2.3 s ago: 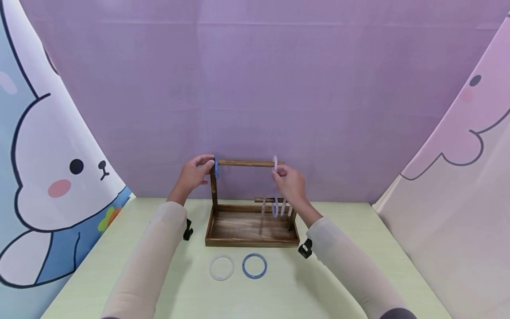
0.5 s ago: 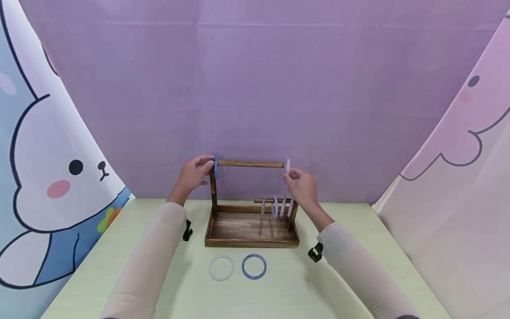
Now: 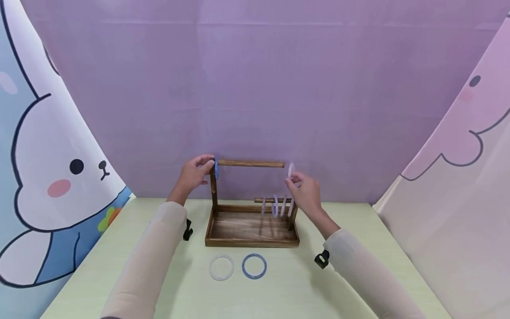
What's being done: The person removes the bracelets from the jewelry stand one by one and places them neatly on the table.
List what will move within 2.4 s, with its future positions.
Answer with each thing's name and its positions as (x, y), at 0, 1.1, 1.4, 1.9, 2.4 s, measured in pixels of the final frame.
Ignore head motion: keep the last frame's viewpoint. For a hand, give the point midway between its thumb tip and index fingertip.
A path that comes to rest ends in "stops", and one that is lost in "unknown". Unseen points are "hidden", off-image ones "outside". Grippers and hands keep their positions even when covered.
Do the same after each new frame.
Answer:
white translucent bracelet: (291, 172) (291, 197) (291, 203) (288, 214) (285, 225)
right hand: (285, 178) (283, 203) (282, 211) (280, 223) (277, 233)

